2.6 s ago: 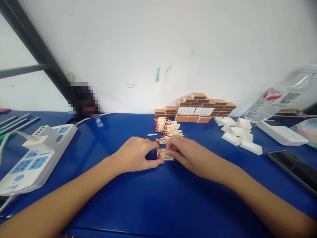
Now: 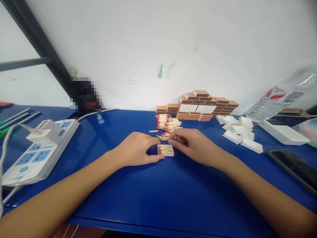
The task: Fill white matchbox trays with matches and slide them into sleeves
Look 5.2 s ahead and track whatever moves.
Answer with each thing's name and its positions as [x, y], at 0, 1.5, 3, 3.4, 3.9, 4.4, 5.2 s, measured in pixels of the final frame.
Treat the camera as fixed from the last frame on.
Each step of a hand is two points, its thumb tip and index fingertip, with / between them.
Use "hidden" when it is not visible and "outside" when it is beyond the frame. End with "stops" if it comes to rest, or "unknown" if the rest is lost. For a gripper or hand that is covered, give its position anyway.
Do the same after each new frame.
white matchbox tray filled with matches: [166, 151] [164, 150] [165, 152] [166, 152] [168, 152] [167, 153] [170, 156]
left hand: [163, 157]/[158, 150] [162, 156]/[158, 146] [163, 157]/[157, 150] [163, 158]/[158, 150] [165, 159]/[161, 150] [164, 159]/[161, 150] [168, 162]/[162, 154]
right hand: [171, 142]/[172, 146] [179, 141]/[181, 144] [171, 149]/[172, 152] [172, 149]/[173, 153] [185, 140]/[185, 141] [176, 143]/[177, 148] [180, 141]/[184, 144]

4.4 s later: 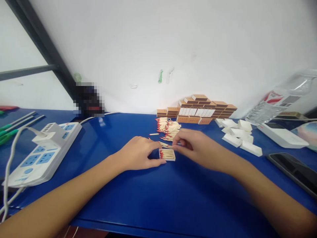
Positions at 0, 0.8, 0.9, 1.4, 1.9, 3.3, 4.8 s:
white matchbox tray filled with matches: [167, 155] [170, 158] [170, 154] [168, 153] [167, 144] [170, 158] [166, 153]
left hand: [165, 161]/[161, 152] [168, 164]/[162, 155] [168, 163]/[163, 154] [165, 160]/[161, 152] [165, 152]/[162, 141] [168, 166]/[162, 157] [164, 161]/[159, 153]
right hand: [176, 145]/[177, 149] [181, 143]/[184, 146] [180, 143]/[183, 146] [177, 139]/[173, 142] [171, 137]/[172, 141] [175, 140]/[179, 143] [174, 144]/[178, 148]

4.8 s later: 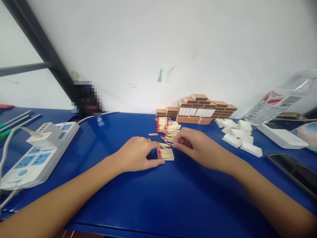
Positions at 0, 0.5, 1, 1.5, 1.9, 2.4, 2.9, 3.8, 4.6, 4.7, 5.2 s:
white matchbox tray filled with matches: [165, 154] [166, 161] [166, 156] [166, 161] [166, 159] [165, 157] [167, 157] [167, 156] [162, 134] [162, 133] [164, 131]
brown matchbox sleeve: [220, 103] [220, 103] [220, 103] [220, 103] [220, 103] [220, 103] [220, 103] [220, 103] [191, 114] [176, 124] [181, 128]
left hand: [164, 163]/[159, 154] [164, 170]/[160, 160] [164, 164]/[155, 156] [163, 167]/[160, 158] [163, 165]/[158, 157] [163, 164]/[157, 155] [164, 165]/[158, 156] [164, 162]/[159, 154] [161, 143]/[154, 134] [160, 141]/[154, 133] [160, 141]/[158, 128]
right hand: [174, 146]/[178, 150] [168, 149]/[171, 150] [171, 146]/[175, 150] [166, 147]/[167, 148] [174, 146]/[177, 150] [168, 151]/[171, 155] [175, 146]/[179, 149] [225, 101]/[226, 106] [201, 113]/[204, 121] [186, 123]/[190, 131] [187, 127]/[196, 139]

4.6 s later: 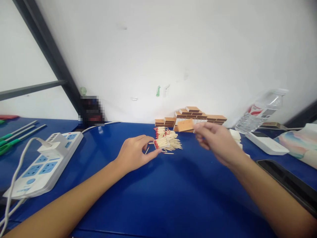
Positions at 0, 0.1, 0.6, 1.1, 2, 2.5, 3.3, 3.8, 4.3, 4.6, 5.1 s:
white matchbox tray filled with matches: [161, 142] [162, 141] [164, 140] [164, 140] [171, 152] [171, 151] [169, 159] hidden hidden hidden hidden
brown matchbox sleeve: [186, 125] [174, 133] [178, 137] [179, 142] [180, 149] [181, 147] [178, 153] [170, 152] [163, 122] [161, 119] [161, 119]
left hand: [161, 150]/[154, 143] [160, 149]/[155, 141] [160, 148]/[158, 137] [161, 148]/[159, 137] [169, 165]/[166, 149] [168, 161]/[166, 147] [172, 174]/[166, 146] [169, 162]/[167, 146] [162, 130]/[159, 124] [158, 121]/[155, 115] [153, 144]/[152, 144]
right hand: [194, 124]/[197, 130] [182, 132]/[186, 139] [183, 136]/[191, 146] [181, 135]/[178, 135] [176, 142]/[174, 148] [180, 139]/[173, 144] [177, 141]/[167, 146] [174, 146]/[164, 142] [179, 140]/[176, 130] [179, 141]/[177, 140] [199, 133]/[201, 136]

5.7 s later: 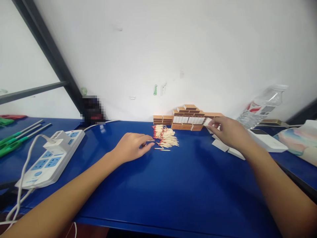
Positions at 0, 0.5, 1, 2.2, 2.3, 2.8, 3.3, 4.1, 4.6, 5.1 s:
white matchbox tray: [209, 123] [163, 159] [165, 159] [167, 163] [166, 163] [163, 157] [165, 159] [163, 158] [164, 159] [170, 180]
left hand: [152, 144]/[153, 141] [160, 170]/[159, 155] [165, 170]/[162, 157] [163, 171]/[160, 161] [162, 169]/[159, 160] [159, 163]/[158, 155] [160, 166]/[159, 157] [160, 165]/[156, 158] [160, 166]/[157, 158] [164, 189]/[161, 179]
right hand: [206, 127]/[208, 129] [170, 154]/[167, 157] [172, 146]/[174, 149] [168, 146]/[171, 148] [168, 146]/[171, 149] [171, 148]/[173, 150] [173, 146]/[175, 148] [169, 154]/[170, 157] [172, 151]/[174, 154] [160, 148]/[165, 149]

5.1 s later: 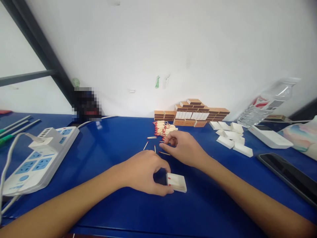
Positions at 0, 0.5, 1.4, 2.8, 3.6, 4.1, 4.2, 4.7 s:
white matchbox tray: [176, 182] [164, 159] [144, 128] [150, 133] [152, 134] [151, 134] [152, 135] [154, 141]
red-tipped match: [164, 142] [166, 148] hidden hidden hidden hidden hidden hidden
red-tipped match: hidden hidden hidden [156, 147] [156, 147] [155, 146] [155, 147] [163, 139]
left hand: [170, 192]/[166, 181] [161, 167]/[158, 160] [142, 133]/[138, 128] [147, 139]/[144, 133] [149, 140]/[145, 133] [148, 141]/[144, 133] [148, 141]/[144, 133] [151, 146]/[148, 139]
right hand: [163, 147]/[169, 148] [170, 149]/[174, 153] [151, 144]/[156, 154] [160, 148]/[163, 148] [166, 145]/[168, 147] [157, 146]/[159, 148] [157, 147]/[159, 149] [165, 140]/[166, 143]

